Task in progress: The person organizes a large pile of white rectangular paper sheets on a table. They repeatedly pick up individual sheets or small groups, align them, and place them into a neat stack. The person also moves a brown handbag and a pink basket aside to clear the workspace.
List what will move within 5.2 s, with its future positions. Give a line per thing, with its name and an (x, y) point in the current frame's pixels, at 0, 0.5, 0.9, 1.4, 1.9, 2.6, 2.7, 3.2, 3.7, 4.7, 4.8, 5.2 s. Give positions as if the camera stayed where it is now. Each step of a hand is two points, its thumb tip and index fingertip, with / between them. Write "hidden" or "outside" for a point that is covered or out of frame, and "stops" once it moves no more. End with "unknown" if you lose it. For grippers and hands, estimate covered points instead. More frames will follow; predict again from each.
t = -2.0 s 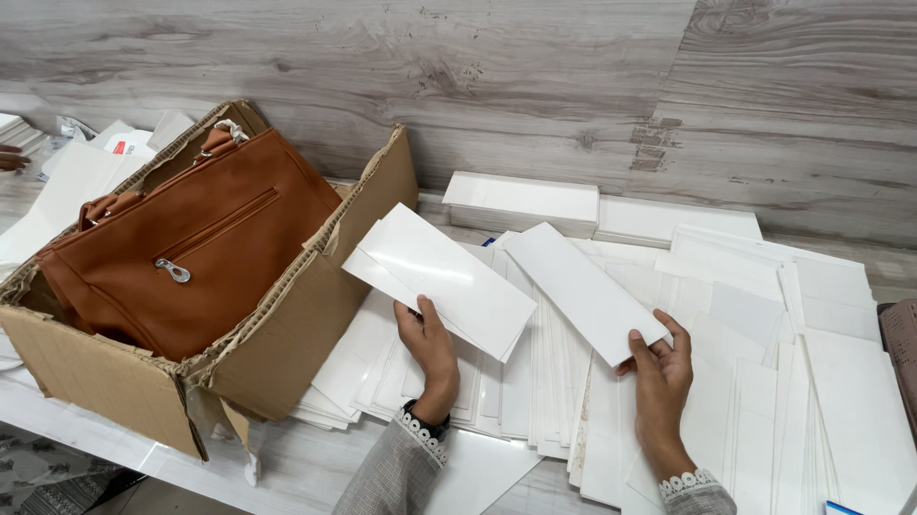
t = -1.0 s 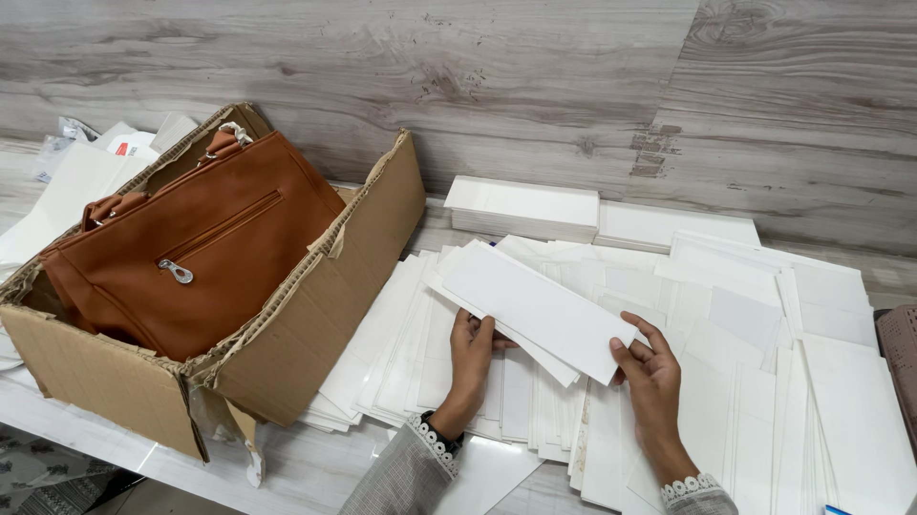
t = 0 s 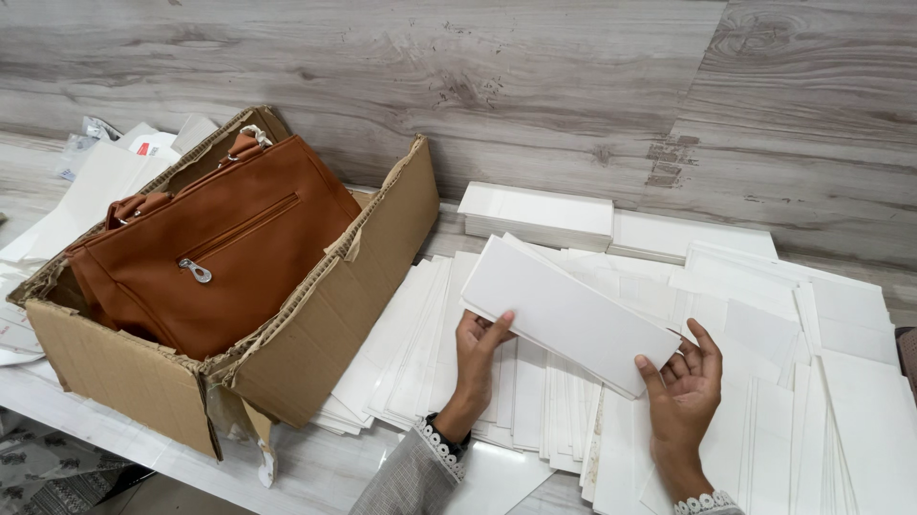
bundle of white paper sheets: (570, 315) (579, 333) (579, 345) (574, 342) (580, 347) (580, 341) (583, 340) (594, 337) (589, 333) (577, 332) stops
left hand: (512, 314)/(506, 306) (482, 314)/(480, 312) (481, 314)/(484, 309) (478, 308)/(477, 311) (479, 307)/(486, 320) (488, 305)/(490, 312) (495, 305)/(491, 308) (531, 325)/(499, 296) (531, 329)/(496, 304) (521, 325)/(479, 284) (521, 326)/(478, 285) (530, 331)/(472, 283)
right hand: (638, 359)/(690, 323) (653, 361)/(700, 331) (634, 365)/(666, 332) (621, 366)/(649, 339) (624, 364)/(648, 345) (629, 364)/(650, 344) (634, 363)/(653, 341) (643, 366)/(665, 340) (642, 367)/(669, 337) (627, 371)/(671, 324) (620, 376)/(671, 320) (615, 373)/(672, 320)

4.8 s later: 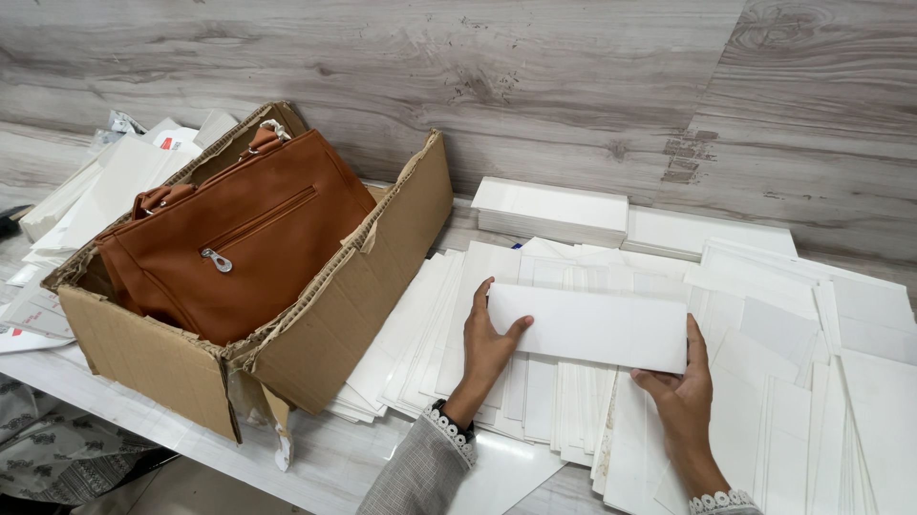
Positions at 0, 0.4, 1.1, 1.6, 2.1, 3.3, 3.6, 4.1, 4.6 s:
bundle of white paper sheets: (589, 328) (590, 326) (604, 329) (607, 329) (601, 318) (555, 203) stops
left hand: (533, 320)/(491, 280) (543, 326)/(484, 278) (555, 373)/(518, 279) (551, 373)/(528, 280) (542, 357)/(522, 267) (517, 226)/(479, 184) (516, 229)/(486, 191) (522, 322)/(480, 277) (518, 316)/(493, 288)
right hand: (632, 371)/(685, 317) (628, 369)/(686, 317) (634, 371)/(691, 318) (635, 371)/(695, 321) (635, 366)/(690, 320) (643, 365)/(675, 328) (642, 368)/(671, 330) (639, 364)/(663, 330) (635, 367)/(655, 335)

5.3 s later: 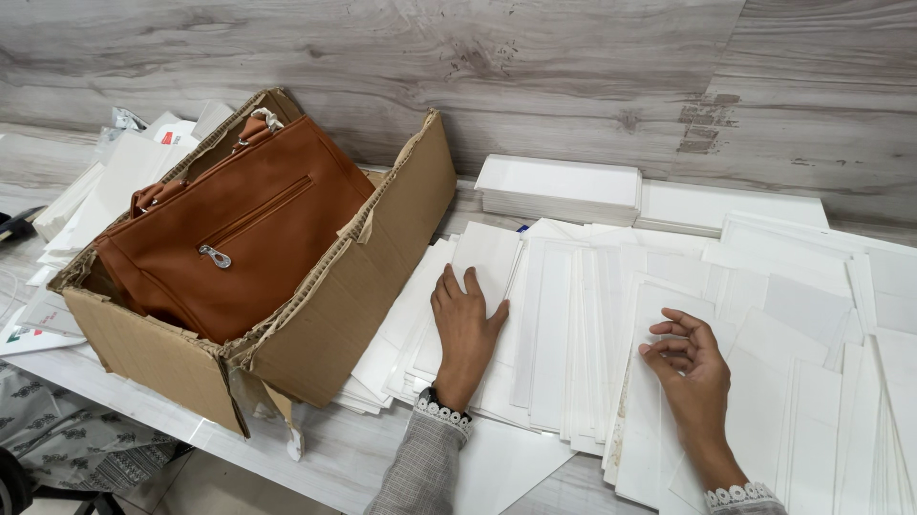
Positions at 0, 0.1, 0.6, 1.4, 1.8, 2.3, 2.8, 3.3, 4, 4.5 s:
bundle of white paper sheets: (477, 286) (477, 286) (477, 286) (478, 287) (481, 287) (485, 284) (553, 317) (596, 354) (627, 331) (609, 328)
left hand: (506, 304)/(469, 270) (503, 305)/(466, 268) (503, 308)/(464, 267) (504, 307)/(466, 267) (506, 309)/(472, 270) (510, 311)/(479, 274) (578, 356)/(561, 303) (612, 402)/(608, 344) (589, 372)/(547, 287) (535, 302)/(501, 281)
right hand: (642, 349)/(662, 315) (644, 349)/(664, 316) (644, 350)/(664, 315) (645, 350)/(666, 317) (646, 352)/(667, 319) (645, 354)/(665, 320) (660, 342)/(679, 317) (658, 340)/(684, 318) (679, 340)/(728, 323) (678, 339)/(732, 327)

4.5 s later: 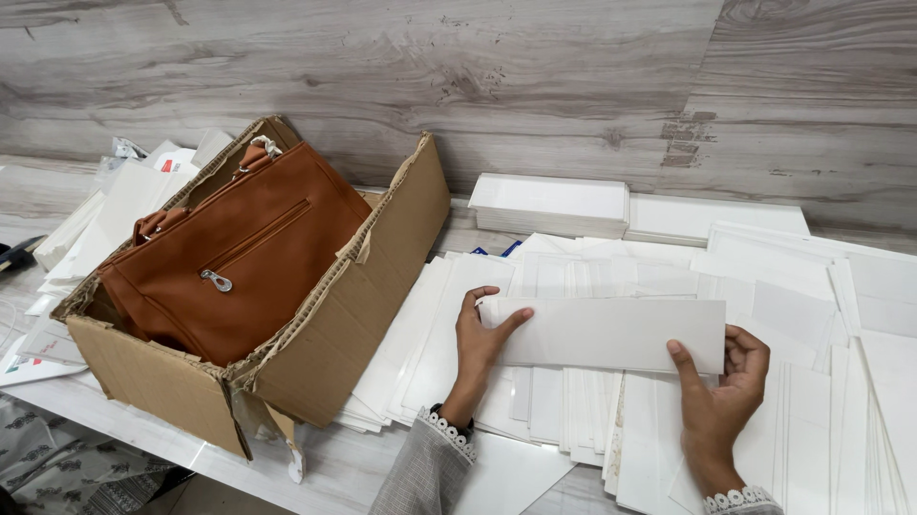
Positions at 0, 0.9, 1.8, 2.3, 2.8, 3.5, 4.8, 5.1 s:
bundle of white paper sheets: (605, 335) (612, 343) (601, 332) (589, 314) (597, 316) (608, 321) (611, 315) (503, 226)
left hand: (532, 311)/(498, 291) (518, 309)/(511, 311) (515, 305)/(510, 313) (497, 300)/(501, 309) (507, 302)/(509, 313) (543, 318)/(501, 292) (586, 362)/(574, 289) (502, 269)/(503, 201)
right hand: (671, 342)/(722, 329) (660, 359)/(708, 339) (651, 353)/(685, 328) (653, 350)/(666, 330) (636, 351)/(628, 362) (654, 349)/(647, 362) (637, 343)/(627, 360) (622, 342)/(614, 357)

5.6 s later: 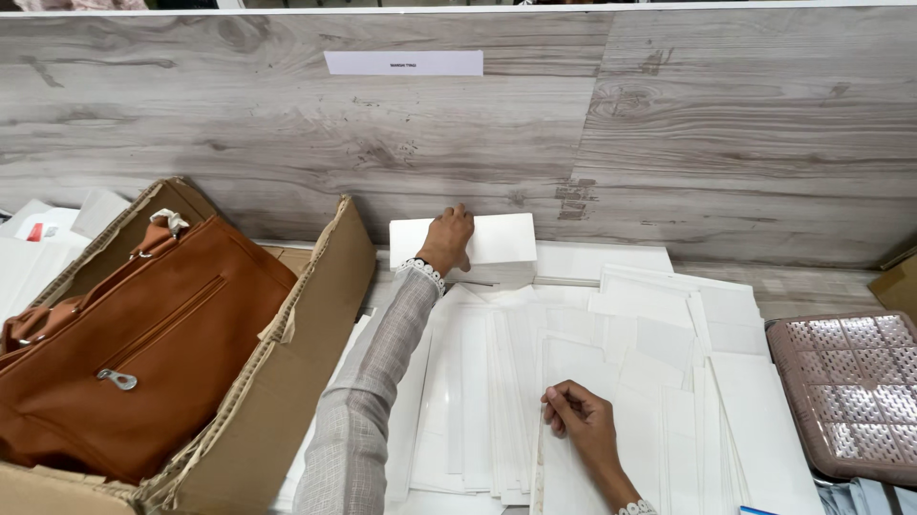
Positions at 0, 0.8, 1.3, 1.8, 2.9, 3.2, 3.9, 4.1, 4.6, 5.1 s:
left hand: (463, 270)/(462, 222) (476, 257)/(522, 229) (503, 268)/(539, 249) (435, 282)/(392, 241) (468, 395)/(432, 362) (467, 402)/(433, 371) (457, 398)/(424, 372) (452, 399)/(427, 375) (457, 402)/(443, 378) (472, 438)/(472, 422)
right hand: (550, 390)/(543, 406) (550, 385)/(544, 400) (552, 383)/(545, 399) (549, 383)/(542, 399) (543, 391)/(539, 398) (531, 403)/(526, 393) (538, 444)/(532, 435) (526, 460)/(528, 440) (489, 480)/(491, 439) (485, 482)/(490, 439)

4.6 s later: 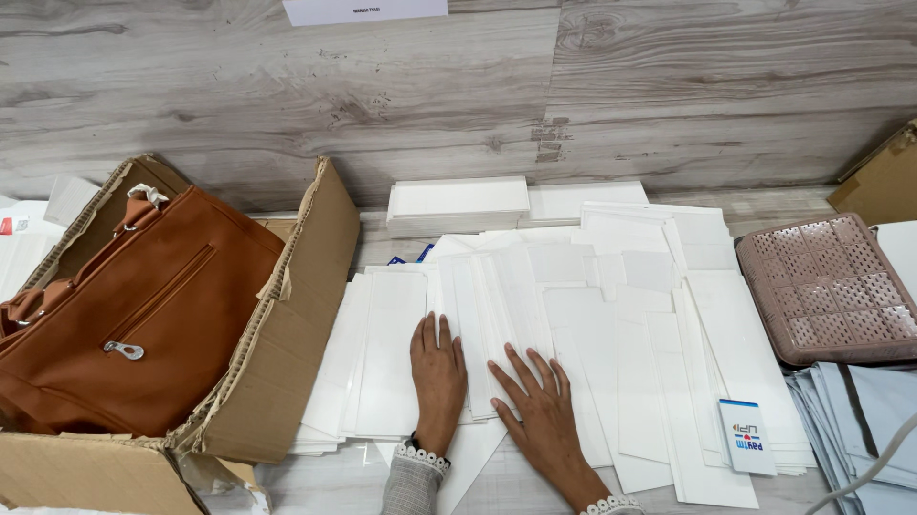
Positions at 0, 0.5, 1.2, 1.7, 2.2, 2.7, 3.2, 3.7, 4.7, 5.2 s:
small bunch of white paper sheets: (390, 351) (390, 351) (386, 338) (441, 329) (511, 337) (526, 332) (522, 330) (524, 330) (541, 348) (498, 348)
loose bunch of white paper sheets: (582, 372) (582, 372) (582, 372) (582, 372) (582, 372) (582, 372) (598, 364) (602, 400) (558, 421) (578, 398)
left hand: (457, 337)/(441, 317) (475, 366)/(473, 352) (414, 382)/(366, 355) (442, 384)/(425, 363) (509, 378)/(507, 358) (514, 360)/(507, 345) (510, 358)/(499, 342) (511, 357)/(500, 340) (529, 379)/(512, 350) (469, 358)/(465, 340)
right hand: (494, 400)/(492, 364) (490, 402)/(491, 364) (489, 409)/(493, 369) (488, 410)/(494, 369) (552, 400)/(565, 361) (609, 414)/(644, 375) (566, 389)/(593, 352) (589, 436)/(606, 401) (520, 450)/(543, 394) (555, 465)/(590, 400)

